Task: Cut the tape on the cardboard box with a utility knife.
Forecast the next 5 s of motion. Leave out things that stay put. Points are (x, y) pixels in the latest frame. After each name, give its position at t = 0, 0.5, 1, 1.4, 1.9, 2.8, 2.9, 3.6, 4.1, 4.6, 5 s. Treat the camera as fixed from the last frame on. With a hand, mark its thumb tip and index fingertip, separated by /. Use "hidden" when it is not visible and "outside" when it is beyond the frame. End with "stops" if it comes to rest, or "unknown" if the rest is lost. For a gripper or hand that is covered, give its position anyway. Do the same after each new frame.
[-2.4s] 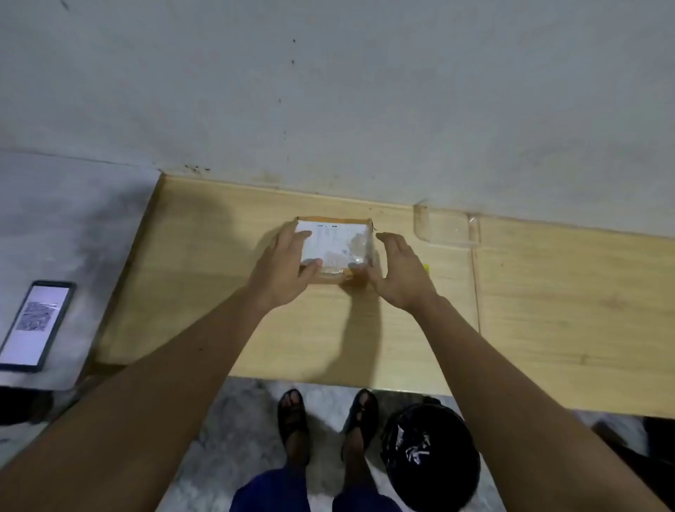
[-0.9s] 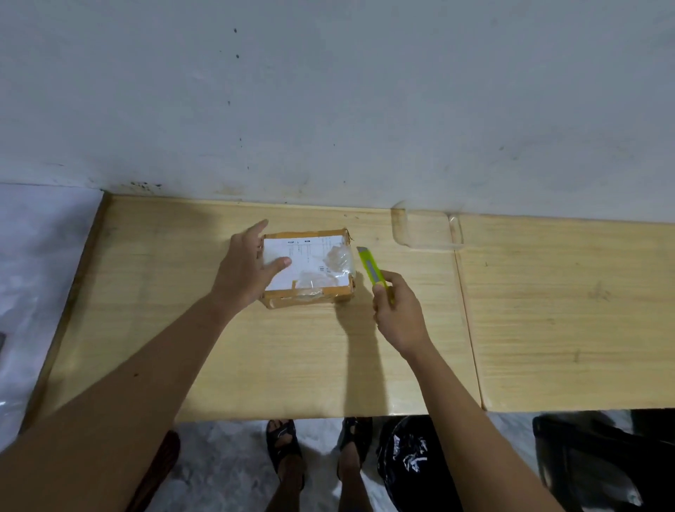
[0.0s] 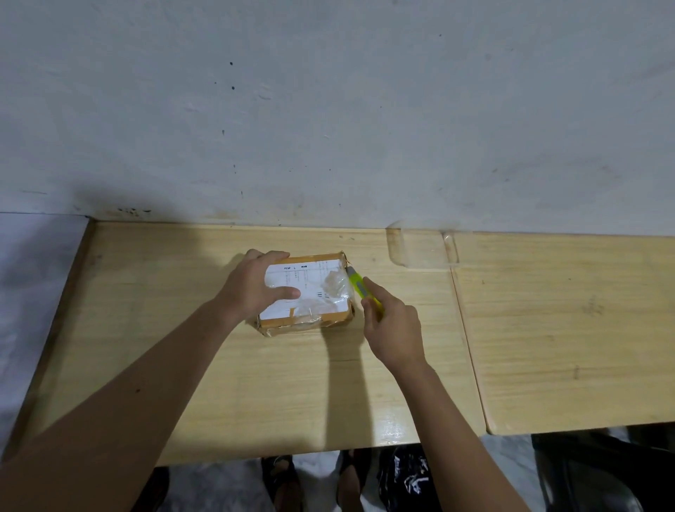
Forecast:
cardboard box with white label: (304, 292) (306, 295) (307, 295) (308, 290) (311, 292) (317, 294) (316, 294) (315, 293) (321, 293) (335, 293) (337, 292)
yellow-green utility knife: (364, 291) (369, 300) (364, 304) (362, 302) (379, 316) (372, 287) (368, 279) (380, 290) (394, 327) (388, 326) (382, 329)
left hand: (297, 293)/(286, 254) (299, 294)/(285, 258) (301, 292)/(286, 260) (300, 289)/(277, 259) (302, 292)/(274, 265) (307, 297)/(292, 274) (307, 296)/(292, 271) (306, 296)/(285, 275) (319, 297)/(289, 279) (339, 302)/(299, 294) (339, 303)/(300, 293)
right hand: (369, 298)/(361, 276) (377, 307)/(363, 287) (371, 314)/(364, 291) (368, 316)/(361, 285) (386, 332)/(381, 301) (377, 290)/(370, 274) (374, 284)/(367, 268) (388, 297)/(378, 281) (394, 332)/(392, 312) (389, 330)/(387, 310) (380, 333)/(377, 312)

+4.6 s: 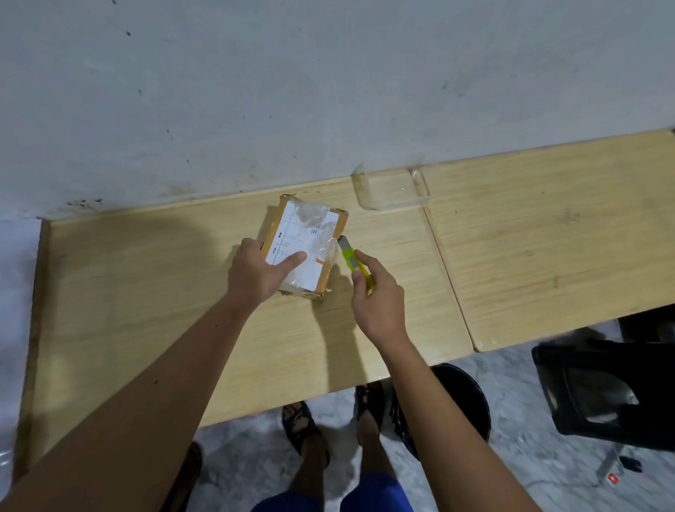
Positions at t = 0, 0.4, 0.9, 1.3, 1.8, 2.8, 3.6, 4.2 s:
cardboard box with white label: (304, 246) (306, 245) (314, 242) (327, 240) stops
yellow-green utility knife: (356, 265) (352, 269) (368, 290) (394, 291) (387, 300) (373, 298) (373, 319) (391, 285)
left hand: (306, 252)/(269, 255) (308, 255)/(270, 253) (322, 247)/(276, 254) (314, 242)/(292, 256) (315, 245)/(289, 213) (319, 252)/(289, 228) (319, 251)/(290, 227) (317, 250)/(283, 222)
right hand: (360, 270)/(355, 251) (352, 275)/(347, 255) (369, 297)/(366, 276) (394, 300)/(392, 277) (386, 307)/(384, 285) (371, 307)/(370, 294) (372, 324)/(370, 309) (383, 301)/(374, 268)

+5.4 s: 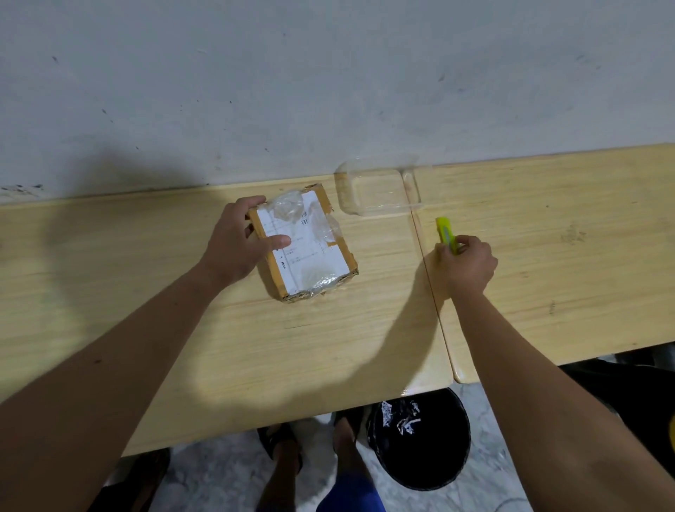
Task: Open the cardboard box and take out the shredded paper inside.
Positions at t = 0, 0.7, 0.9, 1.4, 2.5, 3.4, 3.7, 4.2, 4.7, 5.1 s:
cardboard box with white label: (303, 243) (300, 235) (296, 239) (260, 251) (251, 249) (255, 246) (256, 248) (256, 248) (257, 249) (240, 245)
large clump of shredded white paper: hidden hidden hidden hidden (251, 260) (251, 260) (259, 266) (255, 269) (253, 266) (261, 247)
left hand: (286, 241)/(264, 201) (359, 265)/(259, 231) (365, 272)/(261, 232) (279, 309)/(203, 248) (251, 315)/(195, 233) (240, 315)/(206, 220) (238, 318)/(207, 220) (240, 317)/(207, 219) (238, 316)/(207, 219) (216, 312)/(188, 215)
right hand: (443, 245)/(457, 240) (348, 229)/(322, 196) (340, 234)/(321, 208) (300, 267)/(295, 235) (258, 185)/(278, 166) (262, 195)/(268, 157) (285, 280)/(256, 230) (275, 288)/(257, 238) (278, 280)/(254, 234) (286, 272)/(264, 212)

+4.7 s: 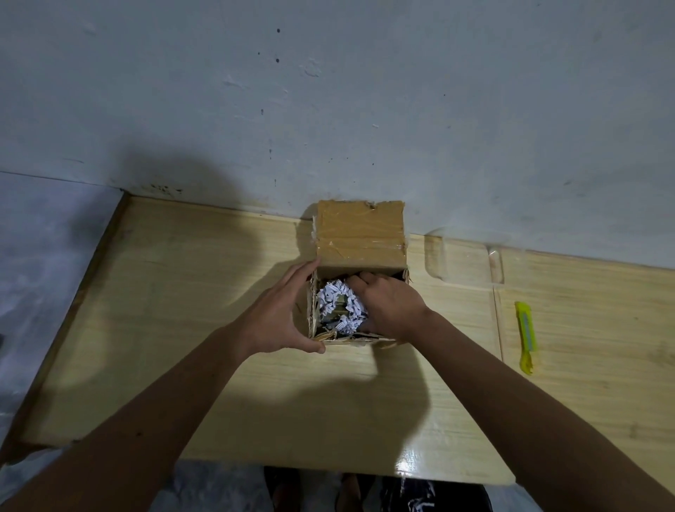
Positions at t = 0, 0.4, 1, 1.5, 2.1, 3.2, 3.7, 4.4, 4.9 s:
cardboard box with white label: (360, 295) (344, 287) (340, 287) (337, 284) (337, 286) (338, 286) (336, 286) (333, 281) (333, 280)
large clump of shredded white paper: (343, 306) (363, 293) (424, 328) (409, 336) (412, 343) (408, 334) (413, 337) (415, 329) (415, 329)
small bunch of shredded white paper: hidden (325, 309) (325, 309) (325, 309) (325, 309) (325, 309) (325, 309) (302, 299) (301, 297)
left hand: (328, 353)/(322, 256) (308, 343)/(306, 248) (311, 342)/(300, 251) (303, 332)/(297, 255) (304, 331)/(294, 254) (304, 333)/(296, 259) (305, 333)/(293, 258) (304, 332)/(287, 264) (306, 333)/(286, 265)
right hand: (361, 324)/(349, 276) (380, 323)/(372, 262) (423, 357)/(426, 311) (413, 368)/(415, 311) (417, 355)/(417, 322) (412, 349)/(416, 342) (411, 339)/(411, 327) (313, 290)/(322, 266) (305, 310)/(310, 291)

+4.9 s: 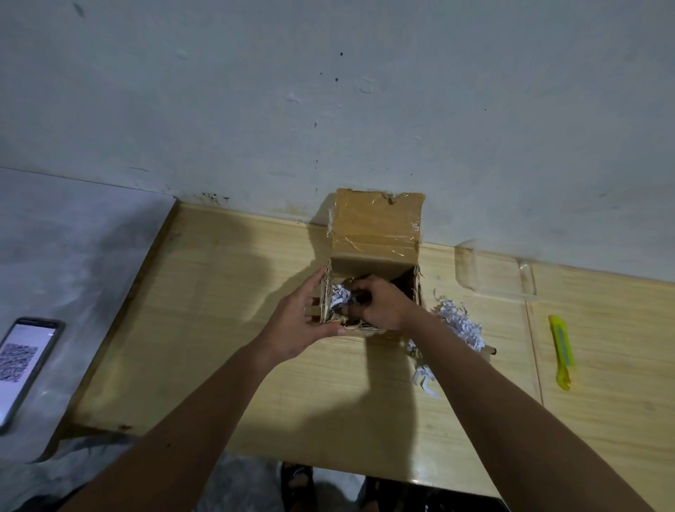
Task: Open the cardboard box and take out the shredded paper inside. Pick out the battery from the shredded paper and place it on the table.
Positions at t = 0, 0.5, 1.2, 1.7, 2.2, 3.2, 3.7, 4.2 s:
large clump of shredded white paper: (450, 333) (450, 333) (450, 333) (450, 333) (450, 333) (450, 333) (458, 349) (464, 347)
small bunch of shredded white paper: (341, 297) (340, 307) (340, 309) (341, 313) (356, 312) (471, 334) (476, 339) hidden
left hand: (344, 332)/(325, 267) (343, 331)/(327, 267) (344, 331)/(328, 268) (344, 334)/(328, 271) (346, 331)/(330, 269) (345, 327)/(333, 266) (439, 354)/(438, 295) (460, 390)/(461, 307)
right hand: (342, 312)/(345, 295) (339, 309)/(338, 294) (344, 321)/(333, 304) (342, 328)/(333, 316) (350, 312)/(350, 309) (468, 344)/(467, 328) (463, 361)/(467, 329) (464, 401)/(476, 315)

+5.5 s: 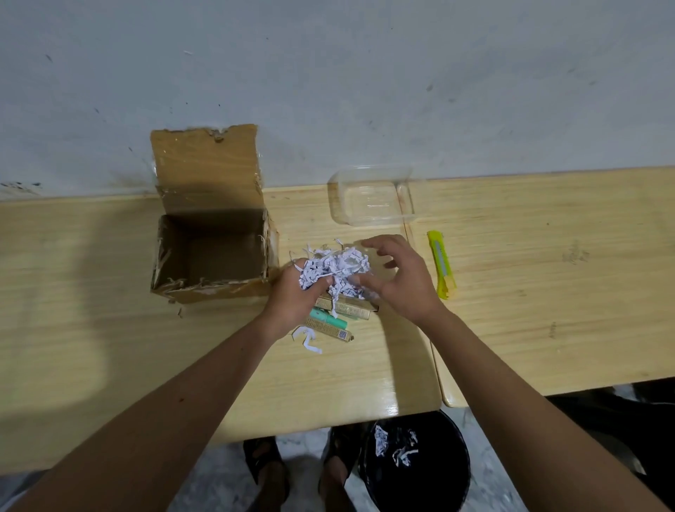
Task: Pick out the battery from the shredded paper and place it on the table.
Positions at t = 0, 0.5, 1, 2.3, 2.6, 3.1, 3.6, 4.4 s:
battery in tan cardboard pack: (348, 308) (344, 305) (406, 271) (391, 234) stops
green battery in tan cardboard pack: (327, 323) (327, 323) (327, 323) (330, 326) (377, 306) (410, 241) (388, 245) (393, 249)
left hand: (328, 278)/(326, 270) (329, 280)/(321, 267) (330, 278)/(310, 256) (328, 279)/(318, 274) (325, 280)/(320, 275) (324, 283)/(317, 273) (328, 283)/(317, 272) (326, 293)/(319, 257)
right hand: (352, 279)/(363, 245) (358, 322)/(355, 297) (426, 282)/(422, 259) (337, 343)/(333, 315) (396, 321)/(386, 292) (429, 257)/(423, 234) (413, 262)/(404, 240) (349, 304)/(353, 247)

